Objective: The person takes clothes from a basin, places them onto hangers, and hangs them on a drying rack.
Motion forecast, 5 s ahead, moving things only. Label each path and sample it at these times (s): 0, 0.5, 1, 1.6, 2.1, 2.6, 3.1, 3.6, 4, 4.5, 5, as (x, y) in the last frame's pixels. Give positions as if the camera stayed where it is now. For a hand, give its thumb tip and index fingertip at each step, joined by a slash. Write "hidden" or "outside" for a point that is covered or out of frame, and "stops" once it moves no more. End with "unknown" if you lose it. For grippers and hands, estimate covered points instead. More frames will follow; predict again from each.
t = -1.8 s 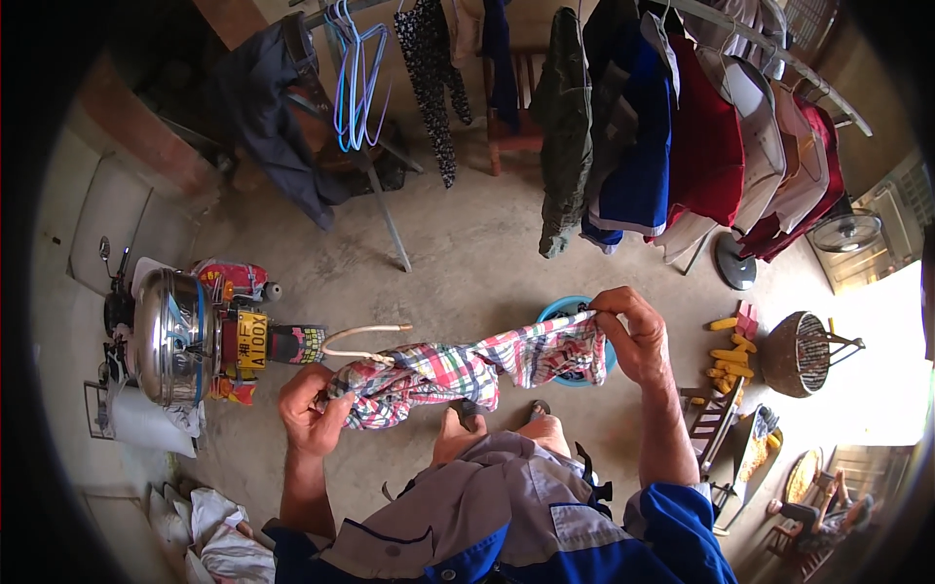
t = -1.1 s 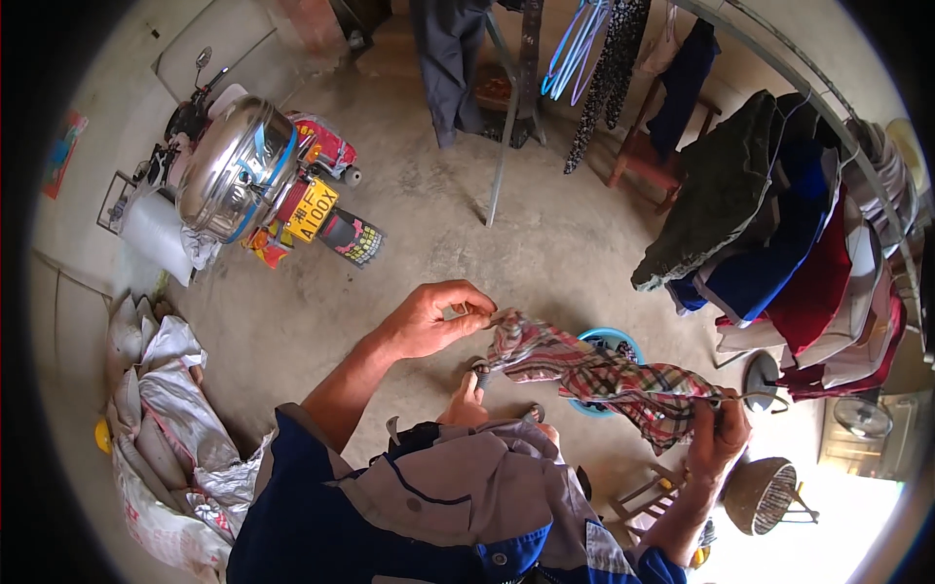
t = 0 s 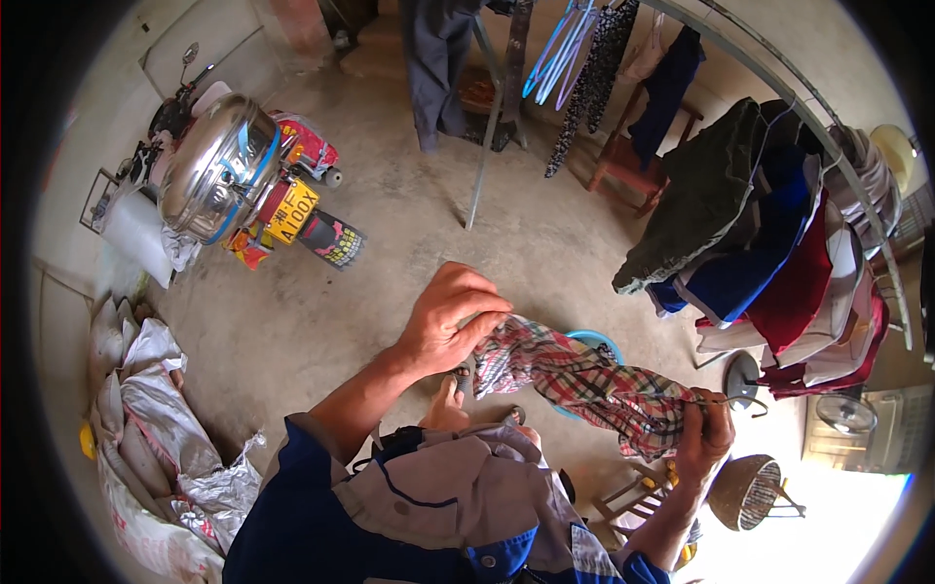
red plaid shirt: (592, 380) (585, 369) (592, 360) (610, 378) (649, 416) (673, 426) (663, 413) (680, 399) (668, 377) (596, 325) (661, 262)
white hanger: (730, 401) (722, 376) (719, 391) (742, 414) (753, 425) (749, 446) (746, 433) (767, 397) (745, 353) (651, 294) (745, 182)
olive green shorts: (692, 194) (692, 194) (692, 194) (692, 194) (692, 194) (684, 213) (675, 192) (583, 169) (583, 150) (622, 153) (622, 140)
purple hanger: hidden hidden hidden (792, 138) (792, 138) (779, 141) (730, 90) (672, 59) (657, 52) (666, 61) (662, 61)
left hand: (500, 317)/(503, 309) (472, 334)/(474, 306) (554, 358)/(562, 347) (581, 417)/(596, 397) (644, 363)/(648, 339) (743, 183)/(728, 168) (717, 118)/(714, 121) (660, 89)/(657, 90) (644, 85)/(642, 87) (651, 94)/(650, 95) (649, 94)/(650, 95)
right hand: (692, 407)/(692, 395) (671, 385)/(674, 371) (646, 381)/(661, 358) (596, 394)/(596, 389) (665, 431)/(670, 420) (682, 450)/(686, 441) (678, 445)/(685, 436) (704, 422)/(706, 417) (681, 411)/(682, 402) (615, 369)/(615, 359) (704, 271)/(706, 277)

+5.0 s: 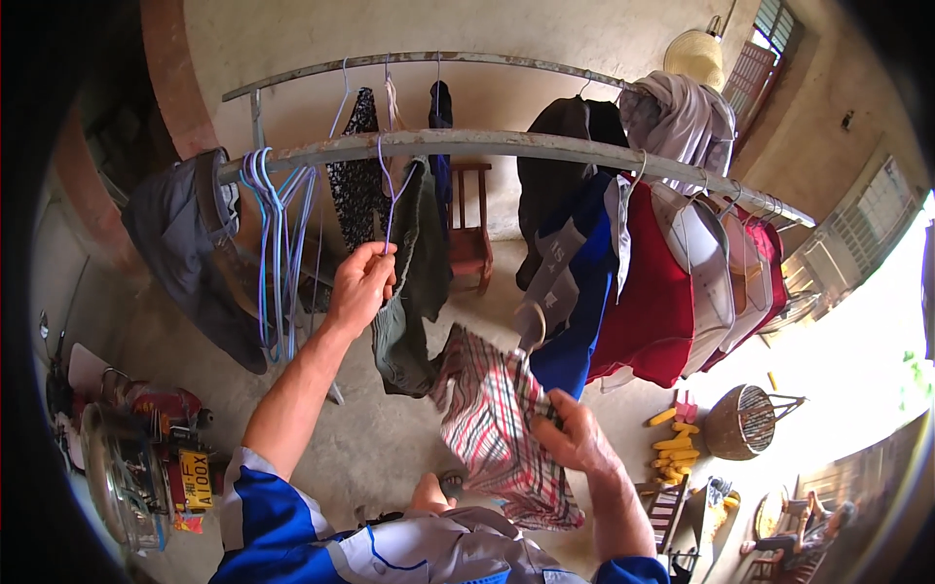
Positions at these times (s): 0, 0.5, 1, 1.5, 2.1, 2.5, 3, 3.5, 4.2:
red plaid shirt: (497, 423) (530, 301) (529, 288) (355, 312) stops
white hanger: (529, 336) (578, 145) (575, 165) (565, 172) stops
olive green shorts: (409, 285) (402, 310) (408, 297) (306, 365) stops
left hand: (392, 257)/(396, 251) (392, 259)/(395, 251) (369, 293)/(373, 272) outside (793, 562)/(800, 562) (765, 523)/(773, 536) (490, 531)/(485, 530) (448, 552)/(439, 552) (457, 545)/(452, 546)
right hand: (540, 421)/(546, 421) (568, 227)/(570, 230) (555, 234)/(567, 231) (545, 442)/(546, 439) (578, 539)/(575, 539) (564, 552)/(562, 551) (538, 553)/(535, 555) (507, 531)/(508, 531) (525, 478)/(526, 478)

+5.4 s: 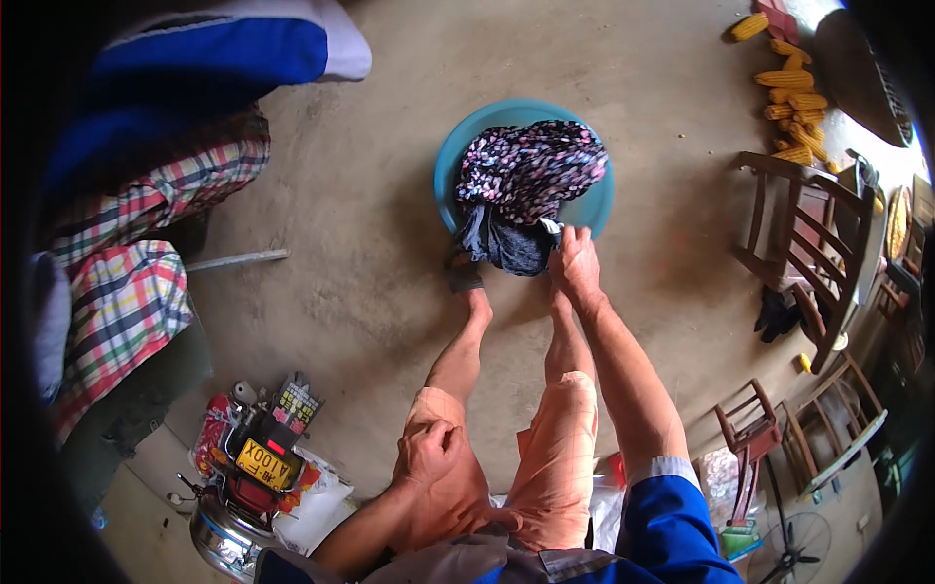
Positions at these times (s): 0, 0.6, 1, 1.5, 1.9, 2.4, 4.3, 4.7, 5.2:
dark blue dotted shorts: (508, 241) (499, 249) (503, 286) (459, 465) (523, 547) outside hidden outside hidden
left hand: (458, 428)/(450, 432) (448, 428)/(442, 432) (452, 409)/(447, 410) (466, 368)/(485, 362) (450, 457)/(471, 426) outside outside unknown
right hand: (559, 250)/(561, 228) (511, 271)/(517, 258) (493, 371)/(500, 350) outside outside outside unknown

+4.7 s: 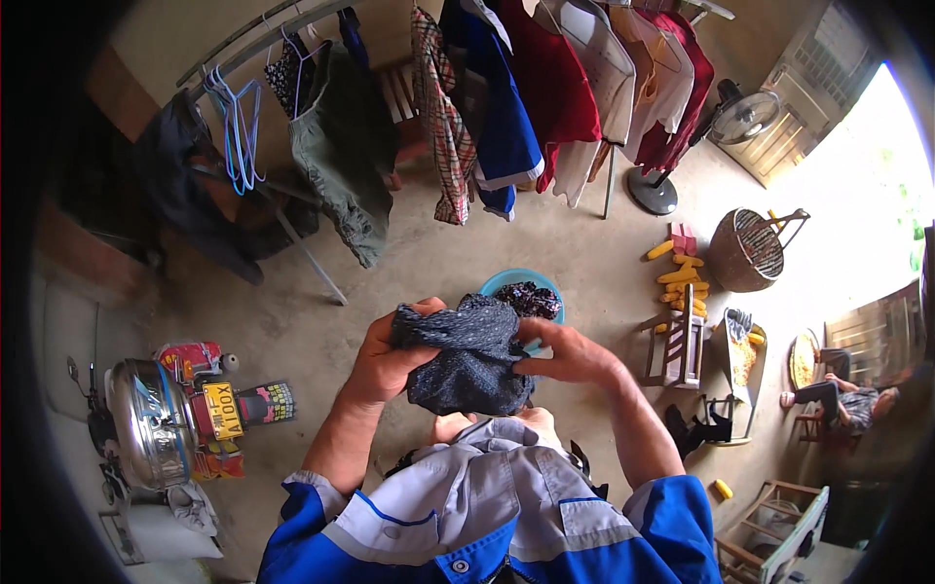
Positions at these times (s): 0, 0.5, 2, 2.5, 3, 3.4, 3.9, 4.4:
dark blue dotted shorts: (467, 358) (492, 357) (546, 293) (540, 275) (576, 281) (540, 278) (524, 257) (517, 278)
left hand: (434, 351)/(438, 311) (409, 333)/(410, 296) (429, 209)/(420, 201) (427, 209)/(438, 211) (443, 252)/(450, 230) (418, 224)/(427, 213) (376, 236)/(383, 211) (352, 273)/(370, 255)
right hand: (518, 370)/(509, 325) (600, 369)/(591, 342) (681, 299)/(672, 276) (650, 266)/(648, 258) (681, 227)/(680, 222) (651, 238)/(654, 230) (702, 236)/(699, 228) (673, 209)/(668, 201)

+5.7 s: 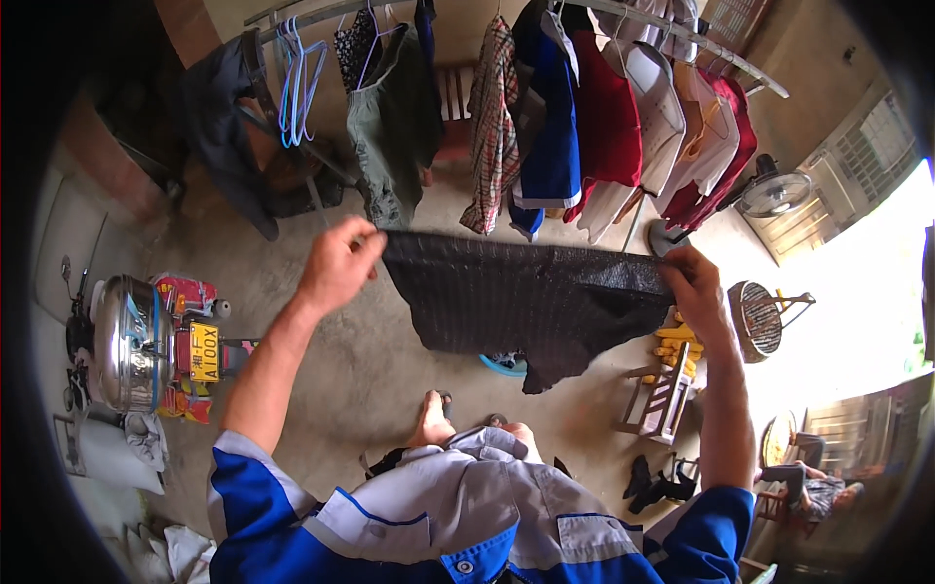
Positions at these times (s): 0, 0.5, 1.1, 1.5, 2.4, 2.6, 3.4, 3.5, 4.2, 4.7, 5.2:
dark blue dotted shorts: (523, 299) (494, 368) (487, 345) (539, 341) (467, 288) (439, 284) (474, 311) (473, 308) (464, 299) (390, 309) (328, 302)
left hand: (385, 245)/(382, 248) (503, 302)/(506, 291) (465, 360)/(458, 326) (512, 382)/(505, 367) (342, 226)/(352, 219) (328, 223)/(337, 212) (347, 239)/(354, 224) (347, 231)/(350, 217) (320, 272)/(324, 261) (301, 318)/(307, 311) (256, 315)/(253, 322)
right hand: (654, 277)/(654, 271) (568, 373)/(573, 307) (525, 288)/(522, 274) (568, 280)/(567, 270) (607, 277)/(600, 262) (562, 286)/(559, 267) (591, 275)/(578, 263) (586, 289)/(578, 277) (579, 253)/(572, 243) (520, 225)/(507, 213) (451, 204)/(436, 195)

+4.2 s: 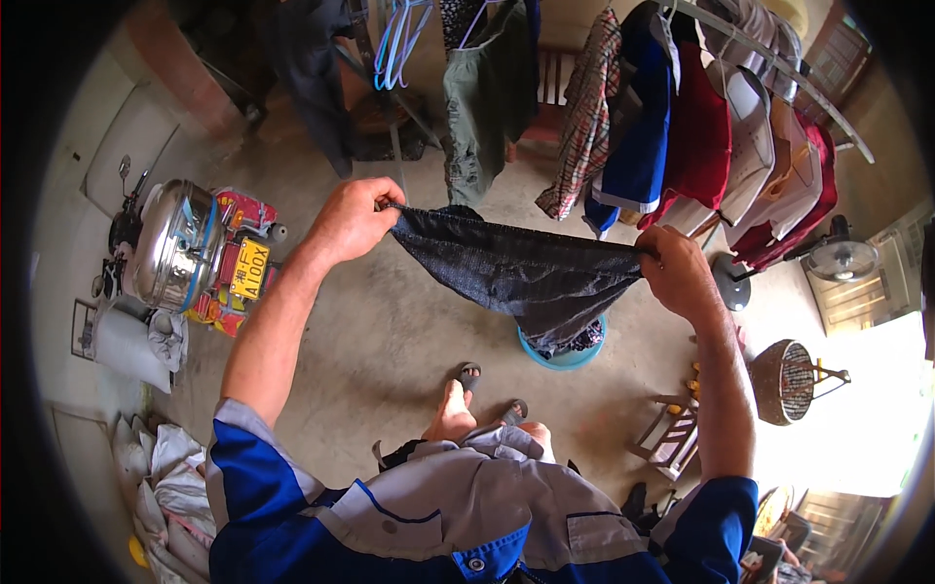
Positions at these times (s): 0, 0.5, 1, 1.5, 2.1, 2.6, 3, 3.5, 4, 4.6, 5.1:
dark blue dotted shorts: (526, 273) (451, 264) (390, 243) (345, 240) (295, 253) (298, 260) (308, 257) (296, 265) (292, 286) stops
left hand: (390, 211)/(396, 202) (360, 250)/(367, 246) (314, 239)/(310, 245) (266, 255)/(263, 259) (226, 258)/(220, 257) (222, 281)/(220, 285) (227, 294)/(226, 298) (238, 292)/(236, 295) (238, 310)/(237, 314) stops
right hand: (649, 259)/(645, 247) (598, 215)/(589, 201) (535, 178)/(523, 167) (466, 202)/(456, 193) (392, 181)/(391, 176) (416, 49)/(418, 49) (413, 33)/(417, 31) (392, 32)/(393, 27) (390, 36)/(393, 39) (391, 23)/(395, 20) (411, 9)/(423, 1)

